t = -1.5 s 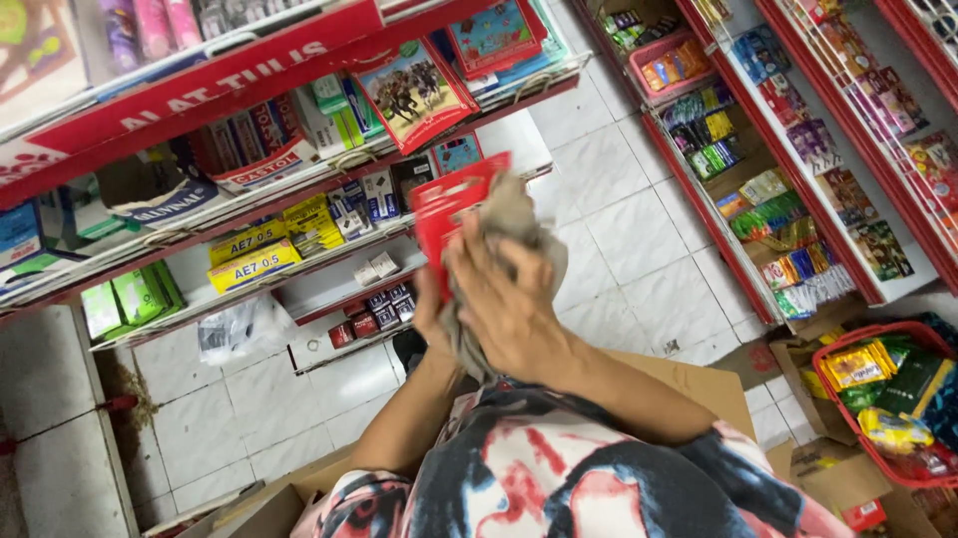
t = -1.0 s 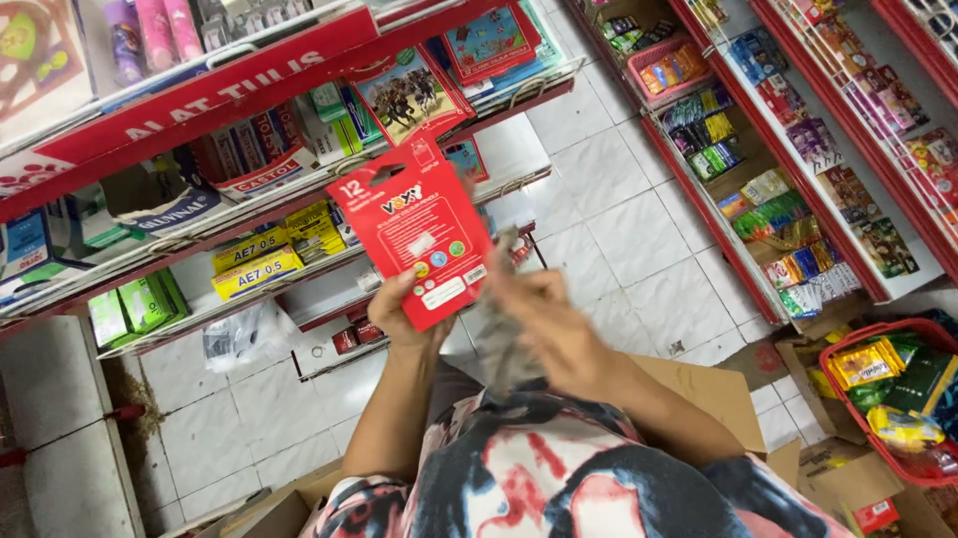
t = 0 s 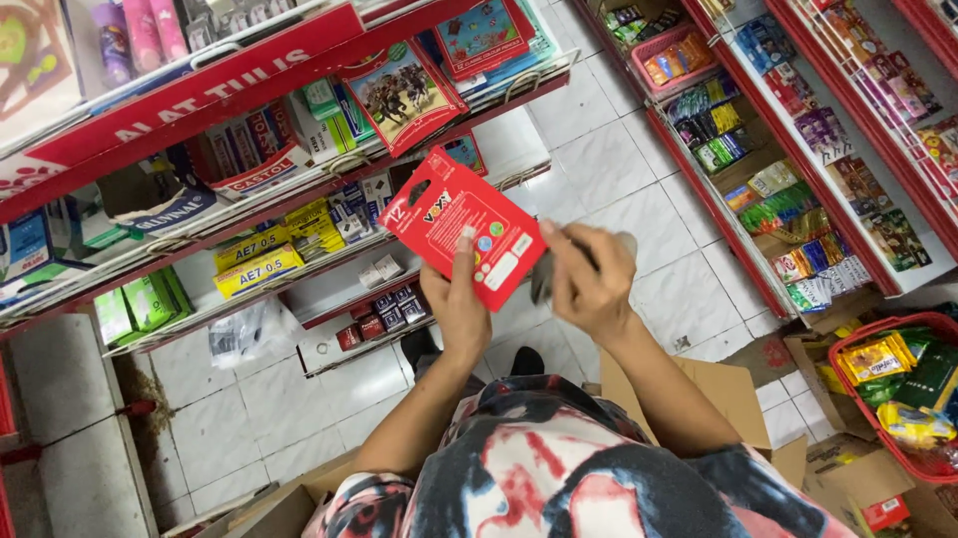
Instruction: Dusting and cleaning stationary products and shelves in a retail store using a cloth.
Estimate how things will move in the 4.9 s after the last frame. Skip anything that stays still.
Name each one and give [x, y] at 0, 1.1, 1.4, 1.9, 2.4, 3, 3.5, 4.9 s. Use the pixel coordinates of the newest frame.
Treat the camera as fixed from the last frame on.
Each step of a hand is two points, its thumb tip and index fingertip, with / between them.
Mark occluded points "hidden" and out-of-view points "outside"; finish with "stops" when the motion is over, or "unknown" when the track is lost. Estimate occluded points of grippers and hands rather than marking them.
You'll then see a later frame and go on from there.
grey dusting cloth: [551, 272] [501, 108] [511, 125] [541, 202] [541, 232] [563, 182] [497, 225] [506, 243]
small red colour pencil box: [464, 227] [503, 50] [500, 47] [487, 35] stops
small red colour pencil box: [463, 152] [463, 152] [463, 152] [463, 152] [484, 163] [506, 175] [550, 181] [473, 217]
left hand: [462, 246]/[457, 242] [506, 148]/[484, 96] [515, 157]/[494, 112] [507, 187]/[501, 172] [493, 168]/[466, 171] [515, 188]/[498, 183] [537, 258]/[524, 212] [452, 269]/[469, 241]
right hand: [559, 249]/[540, 224] [520, 48]/[509, 75] [514, 48]/[517, 92] [547, 149]/[537, 160] [545, 185]/[535, 195] [602, 149]/[590, 146] [513, 204]/[508, 164] [482, 277]/[457, 255]

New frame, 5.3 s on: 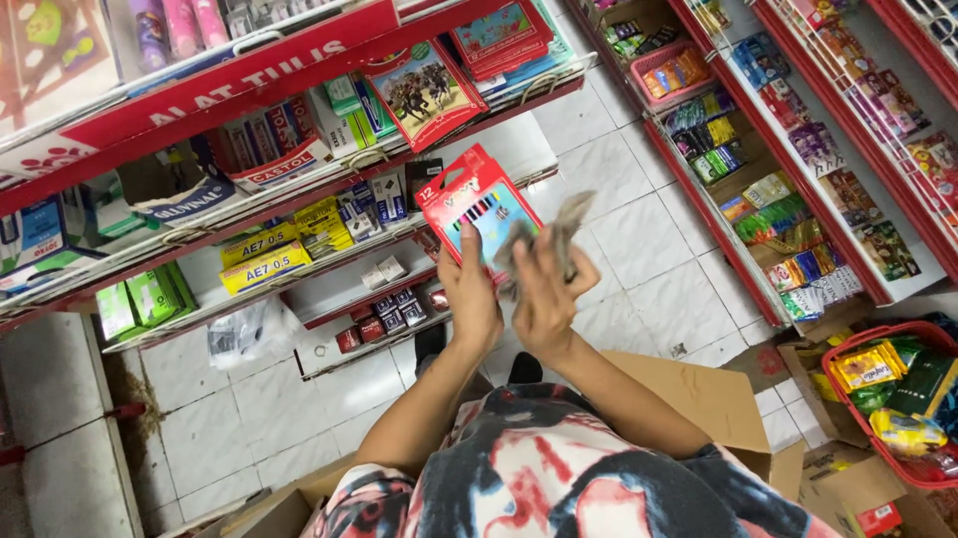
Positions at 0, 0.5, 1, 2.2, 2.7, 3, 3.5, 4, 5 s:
grey dusting cloth: [546, 242] [550, 227] [547, 277] [545, 276] [509, 254] [531, 347] [525, 352] [577, 265] [577, 217]
small red colour pencil box: [481, 214] [496, 217] [488, 233] [490, 270] [494, 229] [504, 245] [507, 249] [508, 221] [555, 129]
left hand: [475, 234]/[480, 227] [486, 238]/[496, 237] [480, 243]/[488, 242] [465, 243]/[516, 221] [482, 226]/[508, 232] [485, 225]/[505, 239] [487, 232]/[503, 243] [490, 220]/[497, 228] [534, 161]/[519, 154]
right hand: [524, 268]/[514, 237] [557, 249]/[579, 198] [547, 275]/[549, 256] [539, 266]/[549, 261] [506, 251]/[514, 234] [529, 329]/[523, 312] [524, 338]/[525, 318] [569, 270]/[582, 255] [578, 191]/[586, 189]

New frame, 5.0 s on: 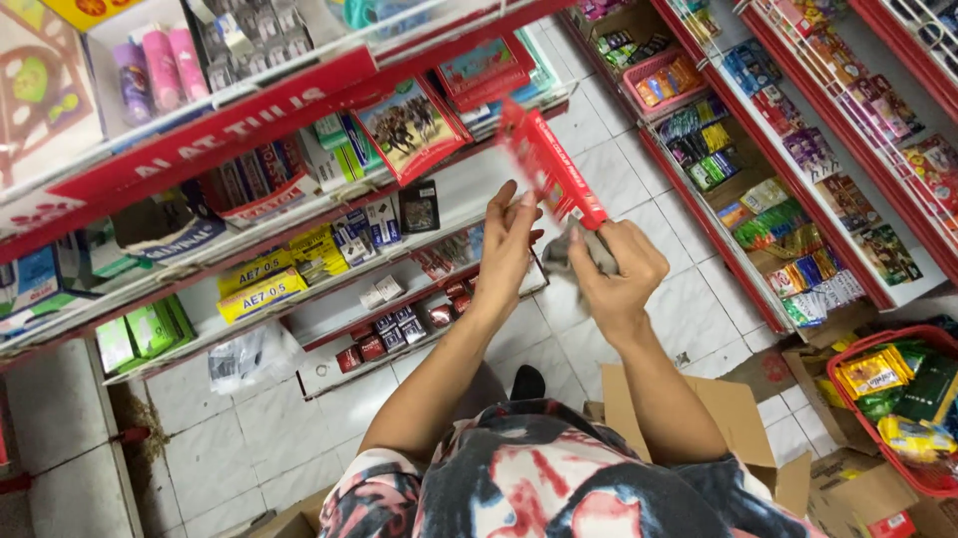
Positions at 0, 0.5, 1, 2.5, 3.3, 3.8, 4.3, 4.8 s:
grey dusting cloth: [576, 251] [578, 128] [532, 199] [471, 164] [487, 184] [507, 177] [486, 186] [487, 152]
small red colour pencil box: [551, 164] [493, 75] [433, 85] stops
left hand: [532, 195]/[517, 185] [500, 162]/[499, 137] [526, 227]/[520, 199] [436, 177]/[429, 160] [456, 216]/[440, 203] [464, 215]/[442, 193] [480, 197]/[480, 159] [479, 155]/[464, 156]
right hand: [576, 226]/[584, 223] [503, 95]/[499, 84] [537, 182]/[550, 162] [472, 165]/[475, 155] [498, 196]/[492, 194] [462, 189]/[452, 174] [494, 185]/[482, 169] [505, 176]/[506, 157]

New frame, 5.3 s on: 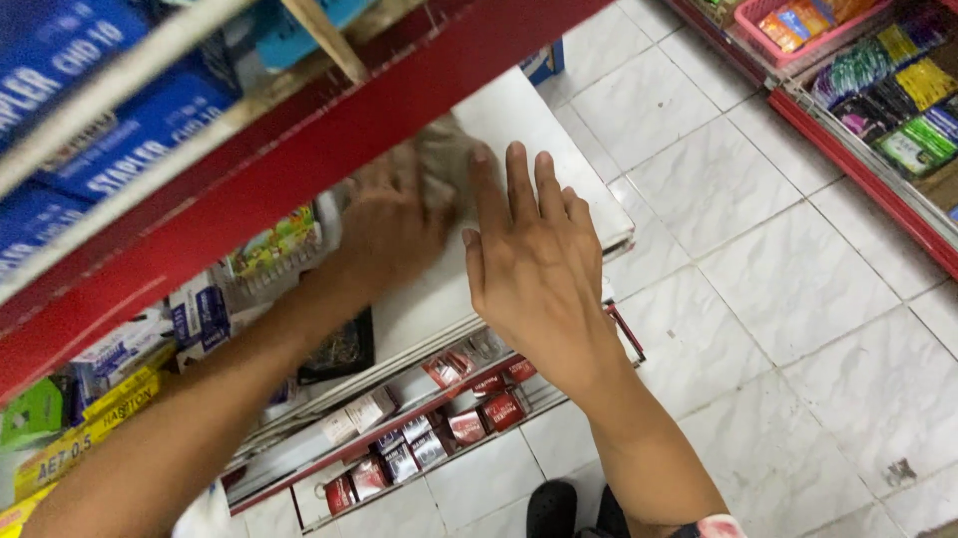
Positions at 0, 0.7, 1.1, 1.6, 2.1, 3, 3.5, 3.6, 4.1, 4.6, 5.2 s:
grey dusting cloth: [442, 164] [492, 158] [359, 217] [487, 119] [466, 256] [471, 260] [646, 237] [776, 205] [809, 272] outside outside
left hand: [459, 185]/[420, 134] [466, 176]/[470, 171] [460, 191]/[465, 175] [488, 187]/[495, 166] [459, 286]/[460, 237] [465, 271]/[471, 244] [668, 253]/[675, 209] [723, 261]/[736, 206] [772, 404]/[817, 333] outside/[886, 495] outside
right hand: [467, 231]/[481, 153] [486, 234]/[486, 151] [484, 239]/[484, 158] [481, 241]/[479, 155] [454, 251]/[494, 177] [439, 290]/[495, 204] [623, 264]/[692, 203] [732, 279]/[807, 205] [889, 389]/[915, 267] outside [946, 333]/[884, 292]

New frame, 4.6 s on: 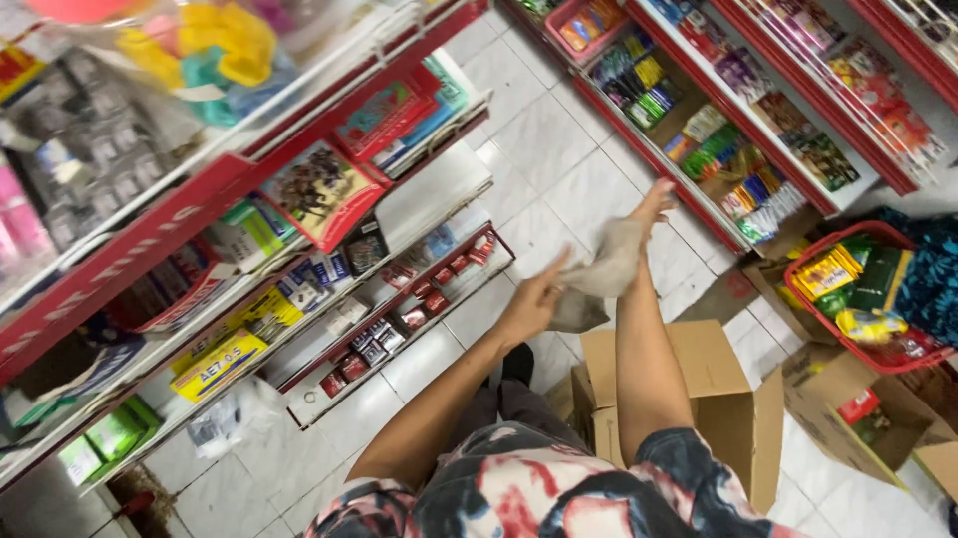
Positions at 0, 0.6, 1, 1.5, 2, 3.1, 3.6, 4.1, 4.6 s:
grey dusting cloth: [599, 276] [568, 286] [541, 246] [498, 290] [419, 285] [342, 262] stops
stack of long red pencil boxes with knights picture: [320, 191] [320, 191] [320, 191] [320, 191] [320, 191] [304, 201] [303, 223] [307, 299] [432, 342]
left hand: [565, 289]/[577, 252] [566, 310]/[584, 275] [542, 292]/[552, 258] [503, 312]/[495, 284] [429, 324]/[422, 289] [287, 283]/[243, 255] [298, 301]/[267, 273] [274, 382]/[322, 263] [403, 397]/[458, 341]
right hand: [667, 189]/[676, 186] [616, 204]/[611, 194] [540, 262]/[533, 225] [519, 285]/[530, 250] [441, 291]/[432, 256] [328, 214]/[343, 185] [337, 251]/[349, 223] [398, 349]/[399, 324] [443, 309]/[449, 248]

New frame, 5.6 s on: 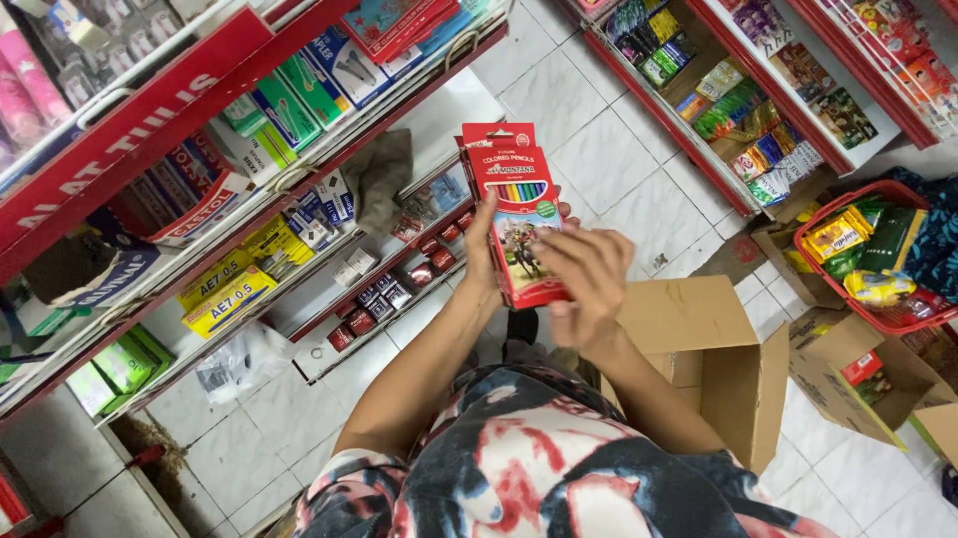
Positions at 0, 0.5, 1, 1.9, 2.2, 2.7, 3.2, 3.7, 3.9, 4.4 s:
grey dusting cloth: [380, 176] [380, 176] [380, 176] [380, 176] [380, 176] [380, 176] [380, 176] [382, 199] [389, 181] [391, 177]
stack of long red pencil boxes with knights picture: [513, 212] [537, 257] [541, 251] [493, 137] [493, 155] [475, 146] [469, 143] [453, 145] stops
left hand: [490, 186]/[541, 190] [541, 236]/[548, 242] [500, 210]/[556, 248] [414, 171]/[406, 178] [448, 148]/[443, 147] [441, 135]/[412, 163] [433, 158]/[416, 187] [418, 168]/[405, 167] [417, 185]/[405, 178] [376, 198]/[370, 194]
right hand: [551, 303]/[529, 242] [561, 231]/[535, 182] [555, 226]/[532, 218] [510, 129]/[508, 115] [511, 140]/[496, 125] [535, 128]/[560, 88] [507, 150]/[534, 127] [471, 115]/[469, 82] [452, 100]/[456, 78] [448, 104]/[451, 92]

